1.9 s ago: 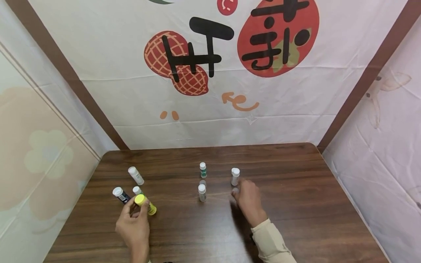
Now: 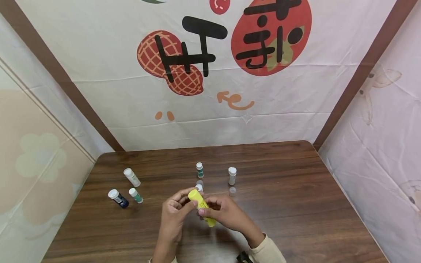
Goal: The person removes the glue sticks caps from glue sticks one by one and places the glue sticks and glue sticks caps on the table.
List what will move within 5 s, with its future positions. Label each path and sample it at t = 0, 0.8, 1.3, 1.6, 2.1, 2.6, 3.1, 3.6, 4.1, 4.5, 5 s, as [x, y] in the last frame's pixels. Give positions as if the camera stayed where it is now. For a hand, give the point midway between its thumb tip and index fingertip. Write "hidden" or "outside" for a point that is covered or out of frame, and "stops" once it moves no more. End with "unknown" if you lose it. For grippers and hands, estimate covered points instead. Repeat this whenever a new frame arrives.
yellow glue stick: [206, 213] [208, 214] [209, 208] [213, 206] [225, 201] [235, 197] stops
yellow cap: [195, 196] [198, 198] [199, 197] [190, 195] [189, 199] [191, 201] [195, 204] [199, 205] stops
left hand: [189, 195] [192, 198] [192, 197] [184, 196] [184, 199] [185, 201] [188, 204] [192, 206] [191, 207] stops
right hand: [189, 211] [193, 211] [197, 210] [201, 207] [214, 201] [224, 199] [227, 197] stops

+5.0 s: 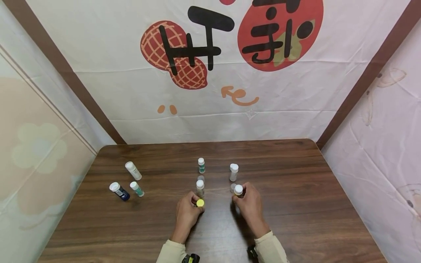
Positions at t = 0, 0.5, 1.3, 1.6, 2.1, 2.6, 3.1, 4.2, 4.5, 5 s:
dark blue glue stick: [118, 190] [118, 190] [118, 190] [118, 190] [118, 189] [117, 190] [109, 196] [163, 197] [177, 198] [192, 207]
dark blue cap: [126, 197] [126, 197] [127, 196] [128, 196] [127, 196] [126, 196] [121, 197] [178, 200] [193, 203] [209, 210]
left hand: [192, 205] [193, 205] [129, 189] [107, 189] [108, 185] [110, 189] [101, 193] [155, 195] [169, 197] [185, 205]
right hand: [229, 194] [229, 194] [229, 194] [229, 194] [229, 194] [229, 195] [229, 195] [230, 189] [216, 196] [200, 204]

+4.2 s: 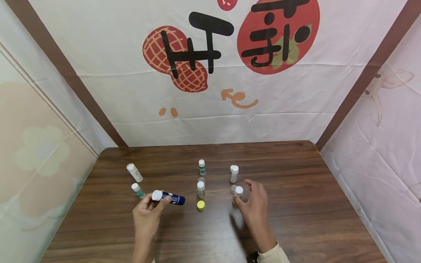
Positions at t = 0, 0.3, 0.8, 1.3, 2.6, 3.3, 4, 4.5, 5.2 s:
dark blue glue stick: [166, 197] [179, 199] [194, 208] [196, 219] [198, 213] [188, 203] stops
dark blue cap: [180, 200] [195, 203] [211, 210] [212, 213] [229, 206] [251, 202] [246, 199] stops
left hand: [158, 196] [171, 197] [187, 206] [193, 219] [191, 214] [180, 203] [180, 201] [180, 201] [123, 171]
right hand: [231, 189] [218, 196] [202, 205] [201, 209] [220, 205] [241, 200] stops

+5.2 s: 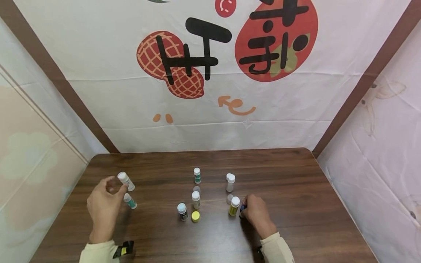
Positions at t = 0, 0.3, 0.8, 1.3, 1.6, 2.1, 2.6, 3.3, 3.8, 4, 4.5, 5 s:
white glue stick: [127, 182] [127, 182] [128, 183] [132, 179] [140, 176] [159, 176] [186, 188] [217, 208] [219, 209] [219, 209] [245, 192] [251, 189]
translucent cap: [122, 176] [122, 176] [123, 176] [124, 173] [130, 170] [148, 169] [177, 175] [211, 191] [213, 189] [202, 181] [179, 180] [175, 185]
left hand: [114, 180] [114, 174] [117, 175] [119, 170] [124, 166] [144, 167] [170, 175] [203, 190] [203, 187] [194, 179] [171, 178] [167, 184]
right hand: [235, 211] [235, 211] [235, 211] [234, 213] [241, 203] [233, 190] [217, 193] [207, 203] [208, 207] [210, 207] [234, 190] [242, 188]

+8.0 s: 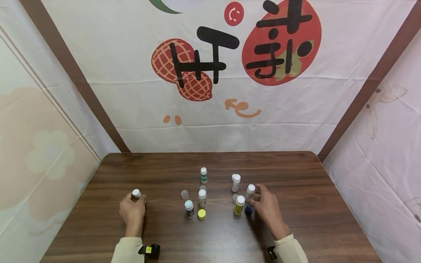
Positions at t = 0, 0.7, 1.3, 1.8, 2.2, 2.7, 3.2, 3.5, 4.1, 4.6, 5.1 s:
teal glue stick: [138, 198] [152, 190] [181, 193] [205, 197] [212, 200] [213, 206] [186, 197] [172, 199] [174, 208] stops
small white cap: [136, 194] [152, 183] [187, 185] [213, 190] [221, 195] [223, 202] [242, 197] [255, 199] [256, 215] stops
left hand: [132, 195] [148, 187] [179, 190] [204, 194] [211, 200] [212, 206] [183, 197] [169, 197] [167, 207] [170, 208] [171, 208]
right hand: [245, 192] [246, 189] [236, 187] [219, 192] [213, 195] [212, 201] [232, 195] [245, 198] [248, 217] stops

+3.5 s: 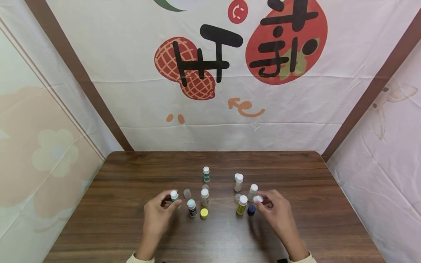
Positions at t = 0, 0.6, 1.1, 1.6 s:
teal glue stick: [174, 198] [176, 207] stops
small white cap: [258, 199] [259, 216] stops
left hand: [171, 197] [169, 206] [173, 207] [173, 207]
right hand: [248, 198] [251, 217] stops

